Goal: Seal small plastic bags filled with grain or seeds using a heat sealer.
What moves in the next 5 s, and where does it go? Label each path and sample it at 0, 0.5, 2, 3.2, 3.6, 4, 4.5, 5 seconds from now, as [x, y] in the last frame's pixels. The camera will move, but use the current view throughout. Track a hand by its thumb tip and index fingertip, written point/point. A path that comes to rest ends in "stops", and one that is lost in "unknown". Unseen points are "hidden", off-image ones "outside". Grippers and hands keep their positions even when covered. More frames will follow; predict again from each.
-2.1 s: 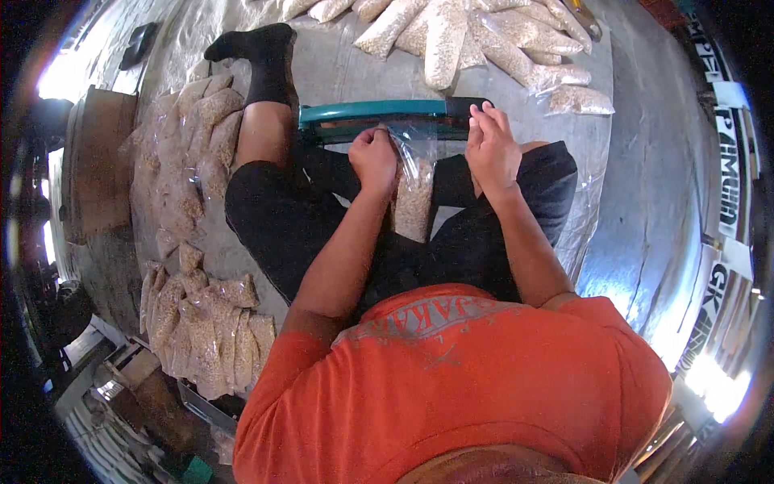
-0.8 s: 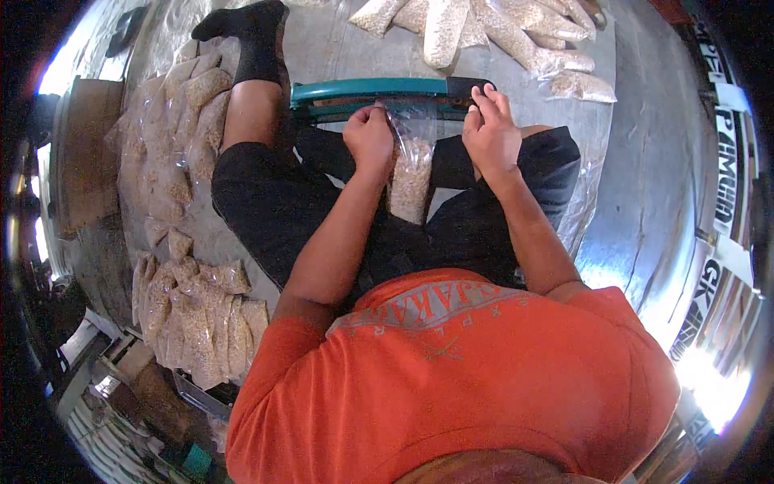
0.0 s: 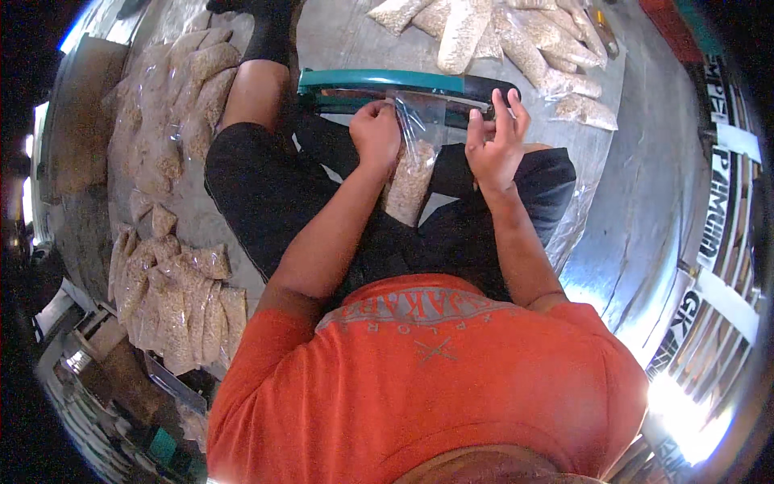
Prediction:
clear plastic bag of grain: [411, 172] [412, 169] [339, 212] [124, 331] [167, 242] hidden hidden hidden
clear plastic bag of grain: [587, 111] [587, 111] [587, 111] [587, 111] [587, 111] [596, 116] [600, 112] [421, 210]
left hand: [389, 99]/[393, 102] [392, 96]/[395, 102] [203, 257]/[228, 197] [141, 319]/[135, 322] [183, 242]/[159, 238] [294, 201]/[245, 184] [398, 196]/[380, 165] [440, 222]/[406, 156]
right hand: [478, 110]/[494, 90] [475, 107]/[503, 97] [399, 251]/[375, 202] [448, 170]/[450, 155] [554, 118]/[561, 111] [562, 108]/[573, 101] [629, 118]/[630, 119] [470, 191]/[463, 193]

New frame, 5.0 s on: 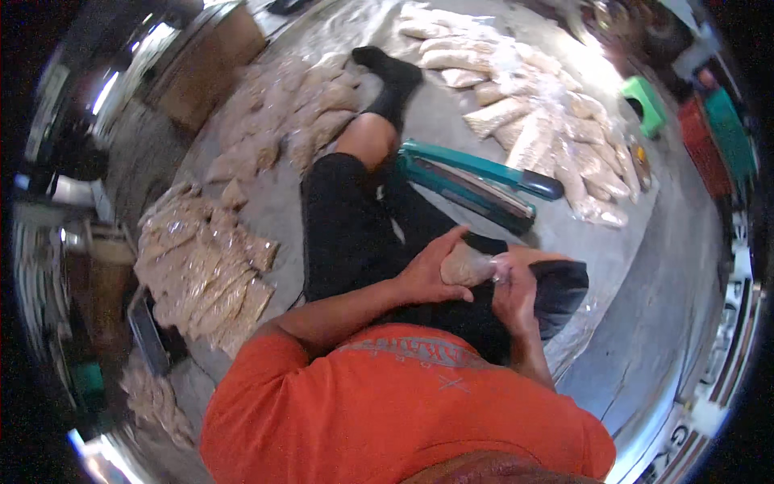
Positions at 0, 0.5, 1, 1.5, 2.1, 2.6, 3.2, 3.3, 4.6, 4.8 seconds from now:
clear plastic bag of grain: [467, 266] [479, 277] [475, 275] [483, 259] [503, 293] [503, 262] [467, 248] stops
left hand: [475, 284]/[467, 228] [471, 278]/[470, 265] [468, 263]/[468, 256] [471, 219]/[469, 217] [479, 223]/[473, 220] [476, 210]/[475, 208] [472, 182]/[470, 190] [471, 183]/[469, 190] [468, 189]/[471, 197] [468, 189]/[469, 197]
right hand: [506, 263]/[500, 266] [488, 259]/[495, 259] [513, 259]/[510, 257] [522, 237]/[517, 236] [519, 262]/[521, 263] [520, 247]/[522, 241] [506, 205]/[501, 207] stops

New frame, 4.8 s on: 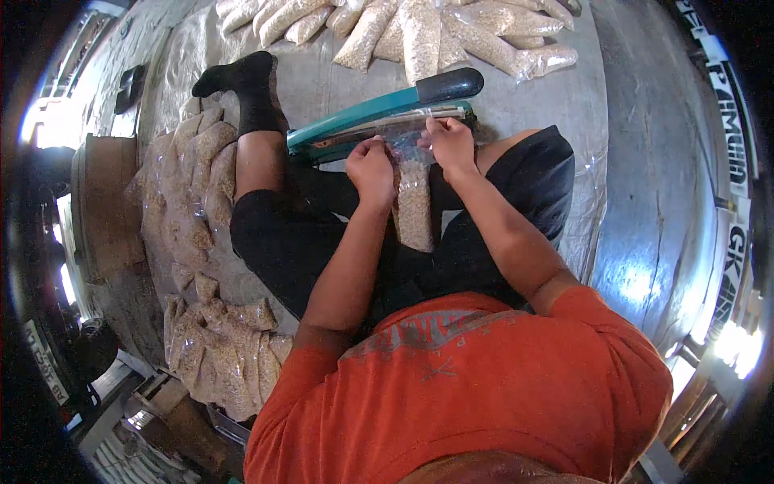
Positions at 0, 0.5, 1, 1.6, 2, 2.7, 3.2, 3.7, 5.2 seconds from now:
clear plastic bag of grain: [414, 196] [414, 196] [413, 194] [415, 196] [415, 198] [417, 197] [417, 197] [417, 198] [450, 155]
left hand: [378, 133]/[385, 139] [379, 133]/[386, 138] [380, 134]/[387, 140] [380, 135]/[389, 141] [379, 138]/[386, 143] [382, 138]/[387, 140] [382, 137]/[387, 139] [381, 136]/[387, 139] [409, 170]/[411, 166]
right hand: [428, 118]/[424, 124] [430, 117]/[426, 125] [457, 108]/[471, 104] [457, 105]/[462, 97] [454, 110]/[460, 104] [454, 110]/[461, 106] [453, 109]/[460, 105] [454, 109]/[459, 105] [445, 187]/[446, 177]

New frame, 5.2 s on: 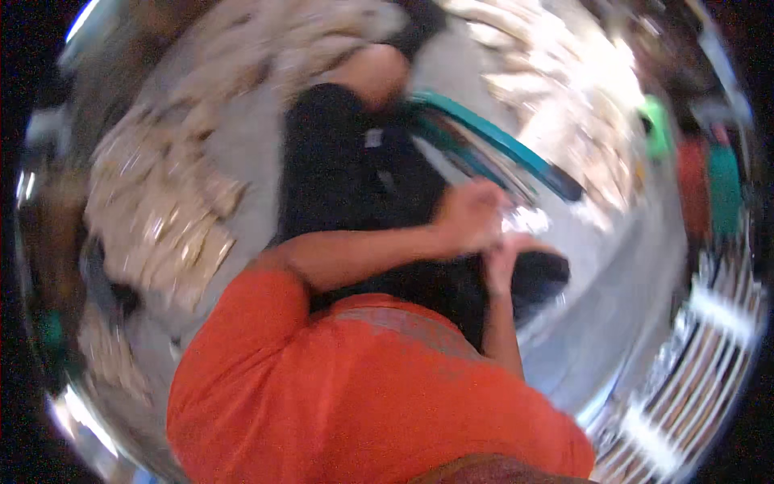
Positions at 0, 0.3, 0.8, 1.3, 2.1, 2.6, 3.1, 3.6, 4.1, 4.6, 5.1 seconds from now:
clear plastic bag of grain: [518, 223] [458, 205] [347, 210] [87, 164] hidden hidden hidden hidden hidden hidden hidden
clear plastic bag of grain: [599, 222] [599, 222] [599, 222] [604, 225] [611, 229] [564, 274] [476, 271] [488, 270] [489, 246] [480, 229] [465, 224]
left hand: [499, 207]/[501, 206] [417, 159]/[431, 151] [280, 156]/[298, 146] [120, 183]/[110, 173] [342, 138]/[301, 115] [519, 273]/[535, 228] [465, 259]/[467, 254] [478, 239]/[481, 234] [503, 185]/[499, 188] [501, 172]/[497, 179] [487, 160]/[484, 170]
right hand: [483, 236]/[488, 230] [458, 236]/[457, 220] [416, 252]/[420, 217] [503, 231]/[504, 219] [597, 224]/[602, 223] [607, 267]/[616, 262] [484, 278]/[488, 271] [513, 267]/[512, 262] [535, 215]/[527, 210] [530, 190]/[525, 190] [519, 186]/[511, 186]

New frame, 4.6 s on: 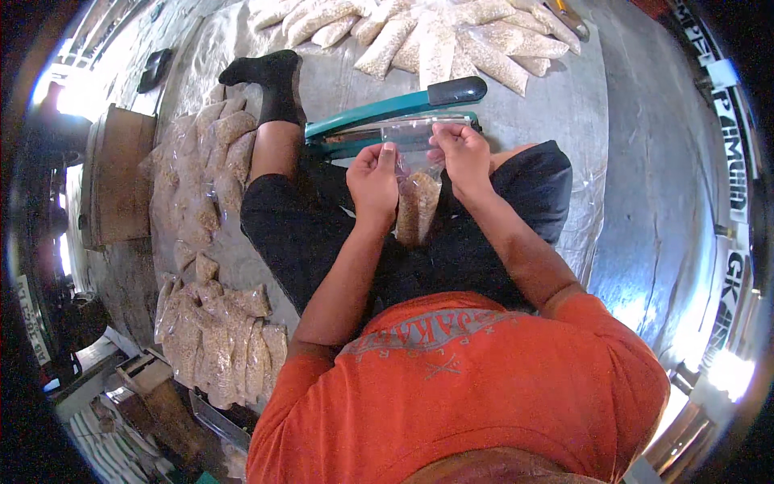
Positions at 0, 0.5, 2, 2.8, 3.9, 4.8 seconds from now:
right hand: [435, 124]/[436, 127] [438, 125]/[434, 131] [433, 124]/[433, 137] [468, 104]/[478, 87] [461, 126]/[464, 116] [459, 128]/[465, 115]

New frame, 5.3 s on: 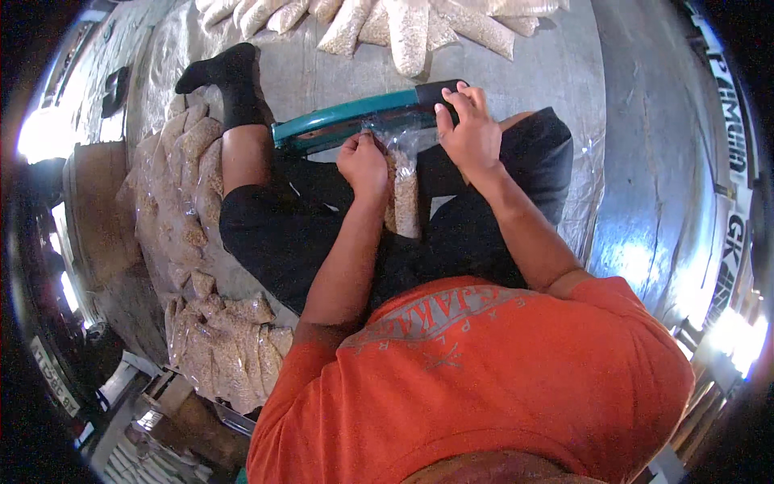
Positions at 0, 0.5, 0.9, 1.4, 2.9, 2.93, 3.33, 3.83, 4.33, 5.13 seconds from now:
teal heat sealer: [371, 117] [351, 121] [370, 109] stops
clear plastic bag of grain: [403, 186] [406, 186] [414, 182] [402, 205] hidden hidden hidden hidden hidden hidden
clear plastic bag of grain: hidden hidden hidden hidden hidden hidden outside [573, 78] [405, 243] [414, 213]
left hand: [366, 128]/[374, 132] [367, 124]/[379, 130] [376, 123]/[384, 128] [309, 217]/[331, 205] [243, 259]/[218, 264] [263, 238]/[229, 244] [262, 227]/[227, 228] [346, 204]/[311, 182] [401, 238]/[395, 230] [386, 177]/[382, 171]
right hand: [442, 106]/[448, 91] [431, 105]/[447, 80] [423, 98]/[430, 97] [416, 247]/[400, 186] [451, 7]/[456, 16] [452, 1]/[460, 8] outside [613, 11]/[608, 20] [428, 223]/[430, 219] [453, 146]/[442, 146]

